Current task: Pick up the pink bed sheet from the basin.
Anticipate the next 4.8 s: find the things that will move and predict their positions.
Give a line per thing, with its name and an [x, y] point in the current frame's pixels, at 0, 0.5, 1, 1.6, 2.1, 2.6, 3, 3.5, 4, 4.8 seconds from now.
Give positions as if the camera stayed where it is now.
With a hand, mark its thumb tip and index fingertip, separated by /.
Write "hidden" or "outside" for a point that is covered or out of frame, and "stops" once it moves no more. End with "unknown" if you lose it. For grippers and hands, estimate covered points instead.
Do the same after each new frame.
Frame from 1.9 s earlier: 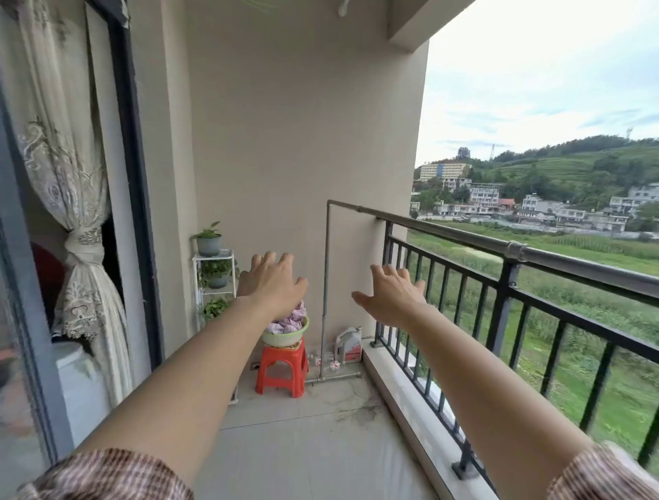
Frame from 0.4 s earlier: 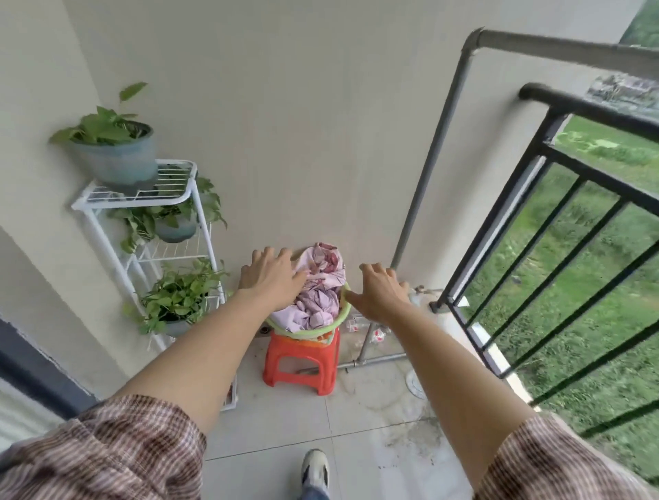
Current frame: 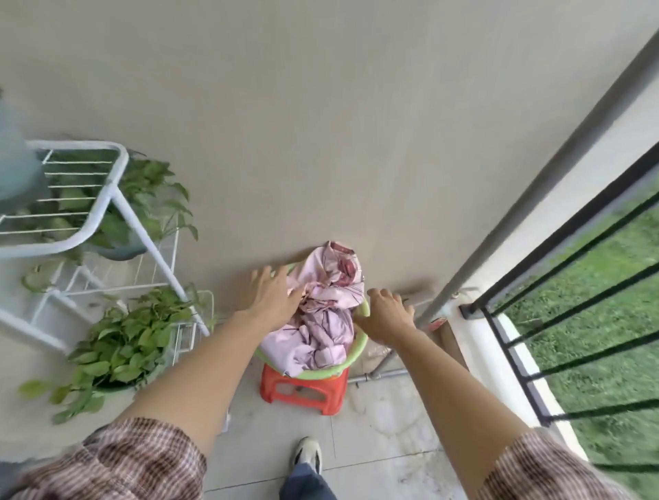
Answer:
pink patterned bed sheet: [317, 311] [317, 311] [319, 301] [333, 260] [344, 258] [327, 252] [313, 215] [318, 231] [311, 167] [328, 170]
left hand: [298, 283]/[285, 270] [305, 287]/[305, 278] [316, 293]/[319, 292] [331, 200]/[335, 200] [331, 237]/[310, 188] [309, 174]/[318, 172] [270, 81]/[275, 87] [313, 150]/[322, 157] [276, 7]/outside [315, 74]/[319, 56]
right hand: [352, 311]/[369, 296] [341, 292]/[351, 290] [356, 272]/[351, 279] [353, 253]/[362, 238] [360, 171]/[357, 175] [338, 278]/[364, 257] [400, 231]/[389, 236] [363, 211]/[364, 186] [443, 76]/[427, 85] [370, 215]/[371, 193]

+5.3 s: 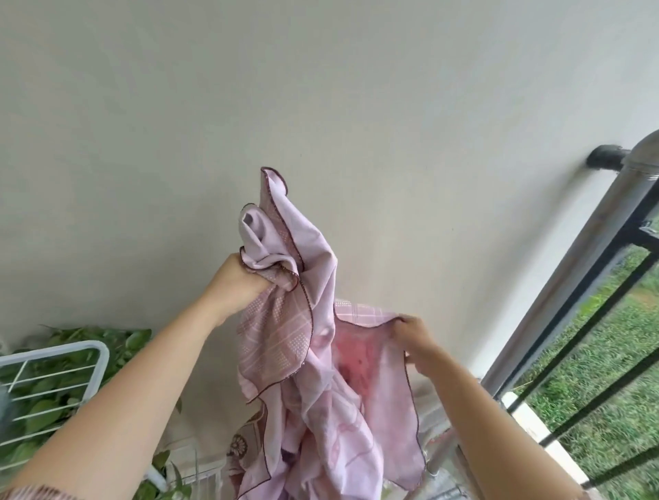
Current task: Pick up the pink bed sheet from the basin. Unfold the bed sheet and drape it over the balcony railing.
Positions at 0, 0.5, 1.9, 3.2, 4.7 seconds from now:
pink patterned bed sheet: [314, 366] [327, 368] [342, 284] outside hidden
left hand: [286, 275]/[282, 274] [310, 274]/[312, 271] [309, 347]/[288, 262] unknown
right hand: [391, 323]/[378, 329] [352, 257]/[317, 233] [365, 195]/[368, 160] unknown

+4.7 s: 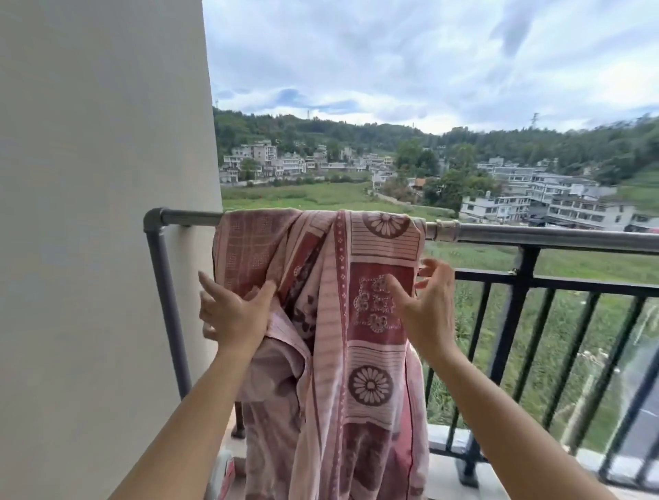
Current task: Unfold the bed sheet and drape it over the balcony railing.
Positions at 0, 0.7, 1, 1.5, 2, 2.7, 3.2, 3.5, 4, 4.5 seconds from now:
pink patterned bed sheet: [327, 345] [302, 356] [320, 356] [358, 253] [401, 325] [396, 334] [406, 316] [390, 329] [376, 332] [505, 341]
left hand: [275, 282]/[207, 273] [202, 244]/[207, 249] [301, 372]/[304, 364] [346, 98]/[355, 108] [380, 198]/[374, 194] [402, 202]/[400, 216] [284, 192]/[295, 186] [230, 182]/[233, 197] [467, 243]/[471, 229] [625, 279]/[623, 290]
right hand: [382, 277]/[414, 268] [386, 232]/[385, 233] [347, 335]/[351, 318] [433, 126]/[429, 125] [452, 210]/[455, 217] [447, 238]/[441, 253] [573, 175]/[553, 188] [598, 197]/[583, 213] [627, 241]/[616, 247] [642, 271]/[625, 269]

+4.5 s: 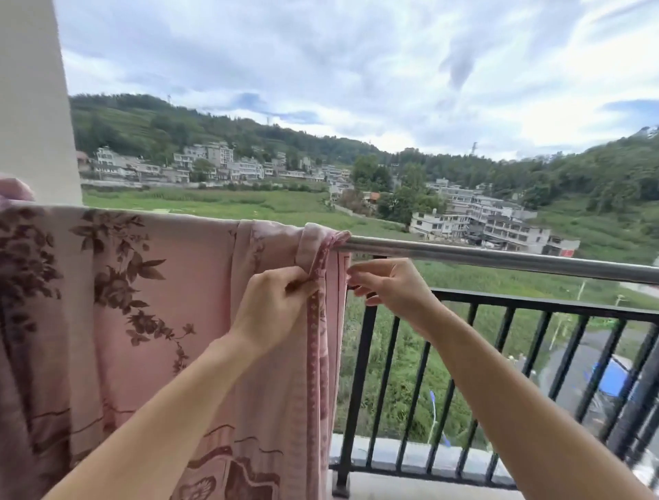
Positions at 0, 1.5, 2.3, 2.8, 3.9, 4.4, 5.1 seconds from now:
pink patterned bed sheet: [175, 345] [213, 314] [230, 306] [234, 340] [266, 333] [387, 318] [452, 393]
left hand: [321, 280]/[320, 291] [275, 226]/[276, 221] [278, 181]/[279, 190] [262, 277]/[239, 273] [284, 209]/[279, 204] [451, 177]/[446, 200] [481, 289]/[459, 290]
right hand: [351, 273]/[346, 271] [333, 225]/[313, 232] [340, 213]/[324, 212] [293, 306]/[293, 318] [331, 270]/[335, 278] [486, 222]/[493, 231] [518, 269]/[503, 279]

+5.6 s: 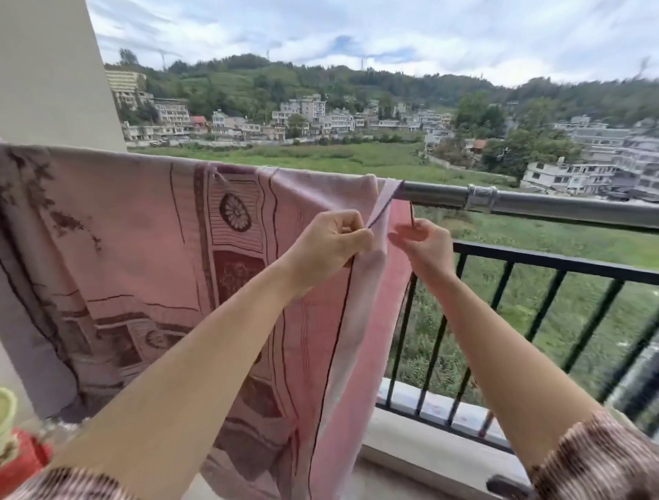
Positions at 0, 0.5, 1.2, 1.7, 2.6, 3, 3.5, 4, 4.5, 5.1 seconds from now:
pink patterned bed sheet: [206, 304] [208, 313] [281, 335] [291, 328] [315, 320] [373, 313] [378, 323] [378, 323] [378, 323] [223, 247]
left hand: [374, 240]/[361, 244] [404, 233]/[406, 238] [646, 322]/[651, 335] outside/[622, 248] outside outside outside [397, 309]/[388, 302] [116, 301]/[118, 296] [34, 162]/[27, 159]
right hand: [388, 233]/[396, 228] [415, 249]/[408, 270] [614, 266]/[585, 255] outside/[651, 264] outside outside outside [462, 295]/[454, 280] [191, 271]/[193, 256] [77, 139]/[82, 150]

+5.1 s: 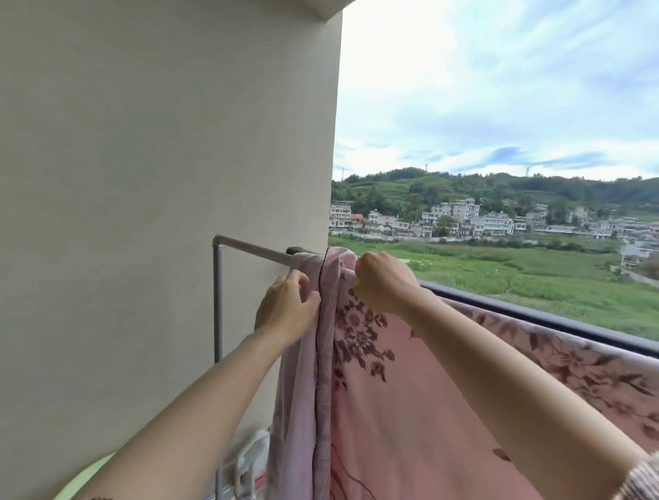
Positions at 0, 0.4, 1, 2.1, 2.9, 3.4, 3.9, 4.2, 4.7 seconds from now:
pink patterned bed sheet: [432, 392] [437, 392] [413, 383] [338, 360] [270, 337] [271, 319] [252, 323] [246, 331] [255, 361]
left hand: [315, 288]/[307, 282] [308, 268]/[306, 272] [269, 228]/[264, 231] [247, 253]/[248, 261] [187, 242]/[193, 247] [202, 231]/[213, 235] [193, 259]/[192, 252] [226, 257]/[229, 240] [256, 247]/[262, 242]
right hand: [362, 269]/[368, 285] [342, 265]/[334, 277] [318, 256]/[316, 263] [261, 250]/[273, 260] [229, 223]/[242, 231] [255, 237]/[258, 244] [258, 238]/[259, 239] [278, 261]/[295, 254] [306, 261]/[308, 262]

